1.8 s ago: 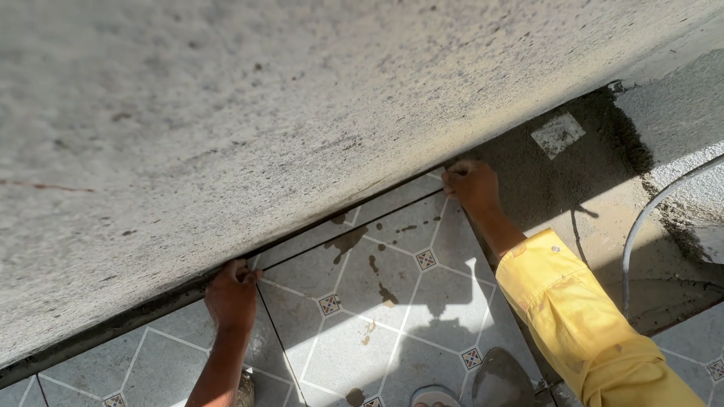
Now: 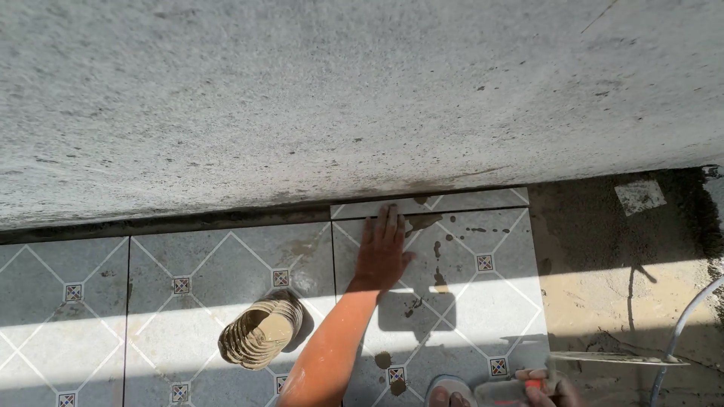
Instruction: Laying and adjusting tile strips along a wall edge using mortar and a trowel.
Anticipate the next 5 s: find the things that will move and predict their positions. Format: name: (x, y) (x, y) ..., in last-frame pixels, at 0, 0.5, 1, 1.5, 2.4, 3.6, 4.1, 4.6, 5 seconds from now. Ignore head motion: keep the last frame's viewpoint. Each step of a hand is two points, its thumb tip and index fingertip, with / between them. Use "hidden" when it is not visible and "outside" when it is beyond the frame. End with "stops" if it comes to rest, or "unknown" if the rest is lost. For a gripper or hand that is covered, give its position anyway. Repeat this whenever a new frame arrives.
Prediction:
narrow grey tile strip: (430, 205) (430, 205) (430, 205) (430, 205) (430, 205) (380, 208) (374, 210) (399, 206) (413, 205)
steel trowel with orange and grey handle: (588, 358) (549, 198) (513, 194) (502, 194) (461, 196) (449, 203) (450, 209) (472, 208) (510, 199)
left hand: (416, 254)/(400, 214) (417, 243)/(405, 204) (416, 247)/(404, 202) (418, 246)/(406, 201) (400, 251)/(374, 207) (338, 214)/(327, 207) stops
right hand: (529, 377)/(528, 367) (491, 205)/(491, 194) (469, 203)/(469, 192) (460, 204)/(457, 190) (423, 204)/(425, 199) (415, 218)/(418, 204) (410, 222)/(416, 204) (435, 217)/(434, 207) (464, 221)/(465, 212)

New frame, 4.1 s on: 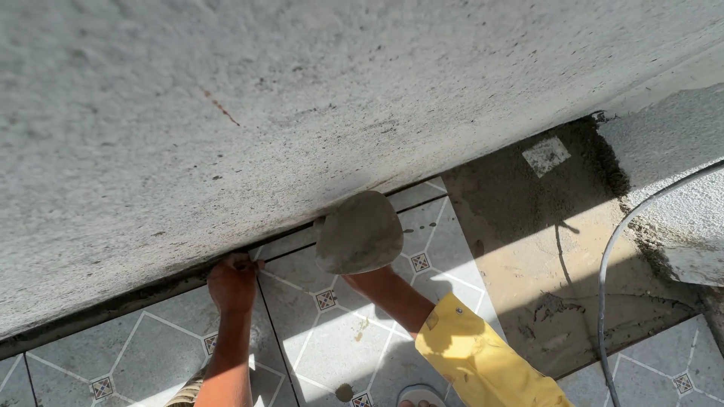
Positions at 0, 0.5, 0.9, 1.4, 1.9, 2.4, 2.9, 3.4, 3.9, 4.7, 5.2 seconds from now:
narrow grey tile strip: (308, 237) (332, 227) (346, 221) (351, 221) (356, 217) (353, 218) (352, 217) (352, 219) (351, 219) (345, 220) (346, 222)
steel trowel with orange and grey handle: (359, 234) (379, 228) (409, 212) (463, 195) (517, 182) (468, 177) (463, 178) (457, 188) (455, 191) (388, 208) (375, 216)
right hand: (334, 250)/(333, 230) (357, 238)/(352, 229) (384, 236)/(381, 226) (416, 201)/(422, 197) (470, 250)/(486, 244) (500, 203)/(503, 193) (506, 203)/(492, 190) (506, 216)/(493, 200) (502, 222)/(491, 208) (432, 233)/(432, 222) (413, 244)/(409, 234)

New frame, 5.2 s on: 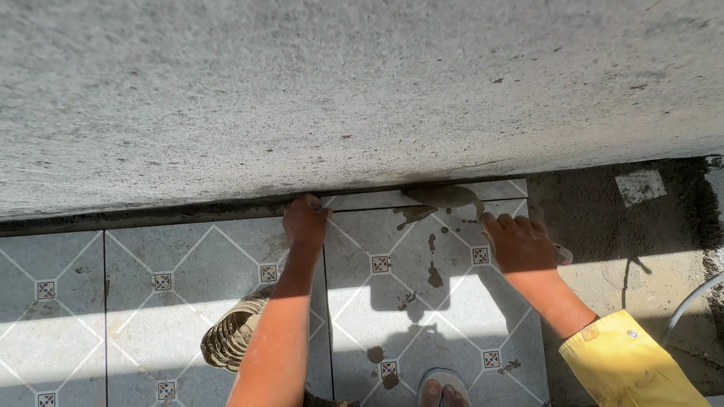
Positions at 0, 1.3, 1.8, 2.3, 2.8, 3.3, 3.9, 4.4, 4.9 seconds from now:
steel trowel with orange and grey handle: (455, 197) (457, 205) (515, 263) (610, 256) (517, 206) (497, 206) (486, 195) (475, 179) (456, 191)
left hand: (329, 211)/(319, 206) (327, 210)/(318, 206) (335, 214)/(316, 201) (381, 208)/(385, 194) (388, 207)/(390, 197) (387, 208)/(390, 198) (386, 211)/(389, 199) (376, 218)/(366, 192) (365, 220)/(352, 194)
right hand: (488, 234)/(485, 224) (493, 247)/(489, 231) (554, 318)/(542, 310) (513, 276)/(500, 269) (469, 204)/(469, 187) (452, 201)/(452, 188) (440, 199)/(440, 186) (437, 196)/(444, 185) (419, 201)/(425, 188)

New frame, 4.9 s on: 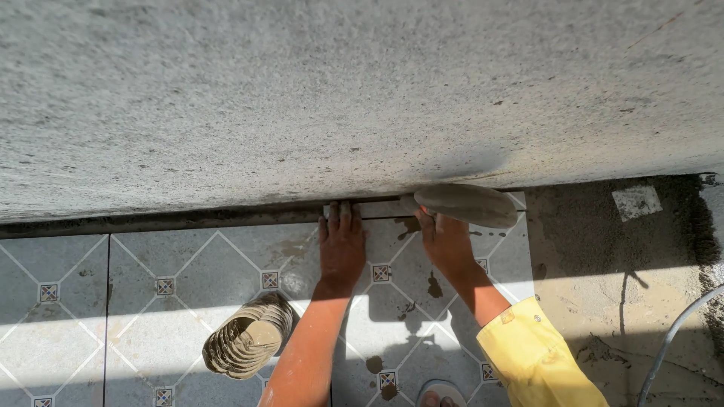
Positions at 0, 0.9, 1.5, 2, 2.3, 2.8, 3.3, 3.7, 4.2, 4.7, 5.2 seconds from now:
steel trowel with orange and grey handle: (457, 202) (563, 205) (574, 197) (592, 194) (587, 196) (594, 208) (567, 202) (528, 207) (514, 186) (505, 195) (479, 205)
left hand: (366, 228)/(354, 202) (448, 251)/(442, 205) (445, 244)/(439, 200) (447, 244)/(441, 199) (464, 262)/(457, 215) (470, 261)/(460, 214) (437, 256)/(419, 210) (433, 253)/(419, 205) (431, 257)/(415, 208) (415, 258)/(393, 212) (409, 261)/(390, 216)
right hand: (420, 211)/(427, 199) (513, 205)/(521, 199) (515, 197)/(529, 190) (531, 195)/(545, 188) (527, 198)/(540, 191) (525, 202)/(537, 198) (502, 202)/(514, 196) (479, 205)/(491, 201) (460, 204)/(470, 194) (436, 205)/(451, 200) (430, 209)/(442, 200)

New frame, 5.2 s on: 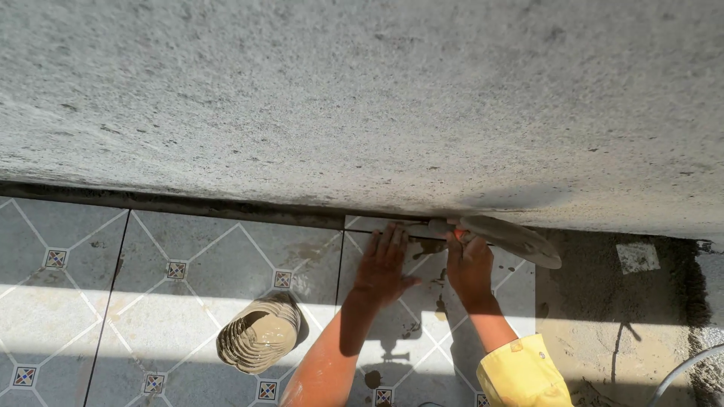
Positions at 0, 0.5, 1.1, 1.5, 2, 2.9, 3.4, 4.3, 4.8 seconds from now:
steel trowel with orange and grey handle: (499, 235) (487, 246) (477, 243) (464, 236) (478, 224) (468, 224) (502, 243) (623, 255) (605, 230)
left hand: (423, 281)/(408, 235) (411, 274)/(393, 230) (412, 281)/(393, 235) (410, 281)/(389, 238) (410, 284)/(391, 238) (404, 276)/(387, 232) (409, 282)/(393, 233) (412, 285)/(395, 235) (406, 285)/(386, 237)
right hand: (451, 233)/(463, 226) (440, 236)/(448, 228) (427, 235)/(436, 230) (417, 231)/(427, 221) (417, 234)/(426, 227) (428, 230)/(434, 219) (470, 238)/(478, 231) (560, 238)/(580, 236) (556, 238)/(573, 236)

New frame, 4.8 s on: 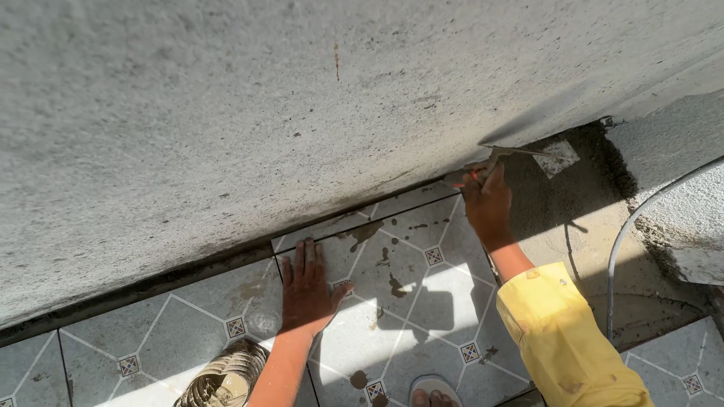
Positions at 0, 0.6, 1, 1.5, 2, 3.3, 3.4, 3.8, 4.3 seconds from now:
steel trowel with orange and grey handle: (506, 150) (488, 164) (453, 173) (413, 183) (390, 196) (371, 210) (373, 216) (470, 232) (530, 167)
left hand: (351, 278)/(316, 240) (351, 279)/(315, 239) (349, 282)/(315, 239) (350, 281)/(315, 241) (351, 282)/(314, 240) (330, 266)/(303, 237) (331, 266)/(304, 238) (329, 263)/(290, 238) (328, 266)/(295, 241)
right hand: (468, 176)/(483, 167) (434, 184)/(451, 173) (406, 196)/(425, 177) (376, 213)/(387, 197) (349, 216)/(358, 207) (331, 232)/(330, 220) (332, 231)/(331, 218) (402, 240)/(409, 228) (476, 174)/(487, 167)

